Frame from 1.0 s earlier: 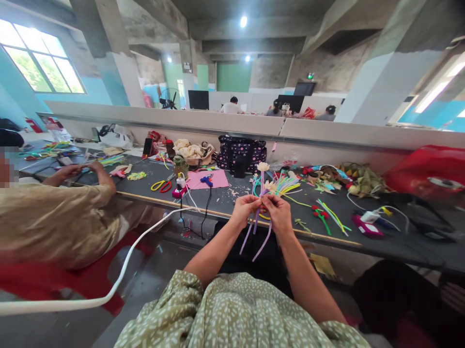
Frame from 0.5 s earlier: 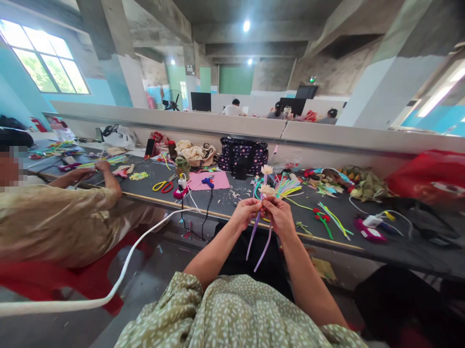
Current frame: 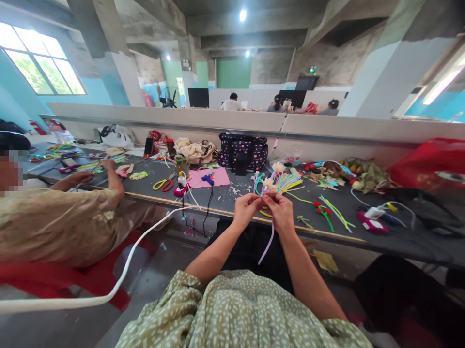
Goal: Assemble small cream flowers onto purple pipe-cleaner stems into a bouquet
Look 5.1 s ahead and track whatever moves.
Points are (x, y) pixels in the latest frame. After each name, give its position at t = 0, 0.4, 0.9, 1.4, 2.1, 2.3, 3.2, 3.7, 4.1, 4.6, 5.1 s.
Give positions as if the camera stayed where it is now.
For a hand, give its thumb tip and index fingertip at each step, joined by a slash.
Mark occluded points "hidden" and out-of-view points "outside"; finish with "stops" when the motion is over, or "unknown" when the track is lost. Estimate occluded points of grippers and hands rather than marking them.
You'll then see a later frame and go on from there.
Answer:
left hand: (288, 200)/(287, 202) (288, 201)/(285, 204) (288, 202)/(286, 203) (287, 197)/(286, 197) (283, 193)/(281, 194) (286, 193)/(284, 194) (288, 200)/(286, 198) (286, 202)/(285, 199) (290, 204)/(288, 201) (285, 203)/(286, 203) (285, 203)/(285, 207)
right hand: (288, 197)/(289, 198) (288, 198)/(288, 199) (289, 198)/(288, 198) (287, 201)/(287, 201) (287, 201)/(288, 201) (288, 200)/(288, 199) (289, 197)/(292, 189) (287, 198)/(290, 194) (290, 191)/(290, 190) (305, 190)/(304, 188) (287, 201)/(286, 200)

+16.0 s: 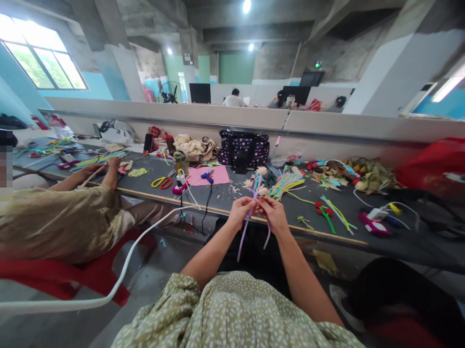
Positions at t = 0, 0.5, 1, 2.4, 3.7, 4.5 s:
bunch of purple pipe-cleaner stems with cream flowers: (256, 200) (247, 199) (240, 200) (248, 198) (254, 197) (254, 197)
left hand: (282, 201)/(280, 204) (272, 199)/(271, 201) (265, 199)/(264, 201) (271, 198)/(269, 200) (276, 201)/(273, 200) (274, 199)/(276, 201)
right hand: (285, 199)/(283, 199) (292, 206)/(290, 204) (287, 206)/(284, 202) (271, 197)/(271, 199) (275, 197)/(275, 198) (276, 197)/(275, 198)

